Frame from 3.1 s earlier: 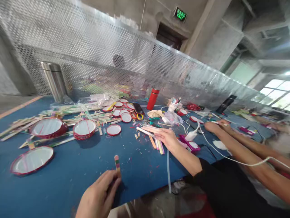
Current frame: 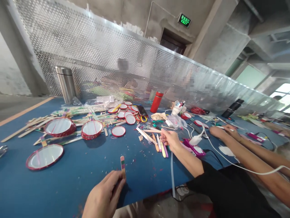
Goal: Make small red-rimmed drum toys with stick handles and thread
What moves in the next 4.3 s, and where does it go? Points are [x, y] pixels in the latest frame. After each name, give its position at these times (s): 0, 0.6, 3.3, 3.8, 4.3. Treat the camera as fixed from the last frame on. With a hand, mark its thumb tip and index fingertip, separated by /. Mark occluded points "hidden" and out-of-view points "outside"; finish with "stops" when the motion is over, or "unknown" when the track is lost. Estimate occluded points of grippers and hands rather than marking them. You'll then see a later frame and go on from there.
pale peach marker: [153, 131] [153, 131] [157, 143] stops
right hand: [161, 129]/[162, 134] [162, 129]/[162, 134] [151, 192]/[160, 198] [169, 174]/[172, 180] [175, 164]/[180, 171]

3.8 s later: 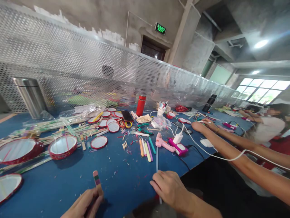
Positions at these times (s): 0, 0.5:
right hand: [153, 179]/[156, 185] [160, 167]/[165, 173]

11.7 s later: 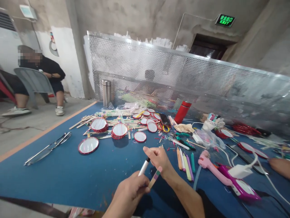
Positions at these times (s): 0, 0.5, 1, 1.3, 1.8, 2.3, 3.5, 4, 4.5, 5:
wooden craft stick with colored stripes: [154, 180] [151, 183] [152, 184] [144, 181] [144, 174] [146, 179] [150, 174] stops
white marker with black tip: [142, 171] [142, 173] [141, 173] [138, 171] [136, 167] [135, 163] [174, 199] [169, 206] stops
black marker cap: [149, 159] [150, 163] [149, 160] [172, 137] [148, 139] stops
left hand: [145, 185]/[147, 191] [149, 191]/[145, 204] [148, 189]/[146, 199] [144, 188]/[140, 203] [143, 182]/[138, 194] [145, 187]/[143, 192] [146, 186]/[148, 195] stops
right hand: [144, 147]/[155, 160] [148, 150]/[156, 163] [143, 154]/[153, 167] [167, 132]/[174, 143] [157, 140]/[157, 138] [139, 176]/[127, 178] [174, 192]/[170, 188] [164, 199]/[162, 199] [162, 199]/[159, 197] [162, 198]/[161, 197]

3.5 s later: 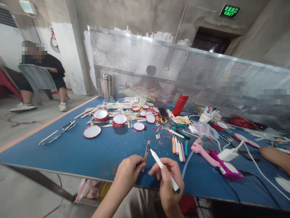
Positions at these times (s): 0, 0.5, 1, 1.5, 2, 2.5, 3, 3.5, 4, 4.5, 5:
white marker with black tip: [164, 170] [160, 175] [158, 175] [158, 175] [158, 176] stops
right hand: [164, 165]/[161, 162] [156, 170]/[155, 170] [154, 170]/[152, 169] stops

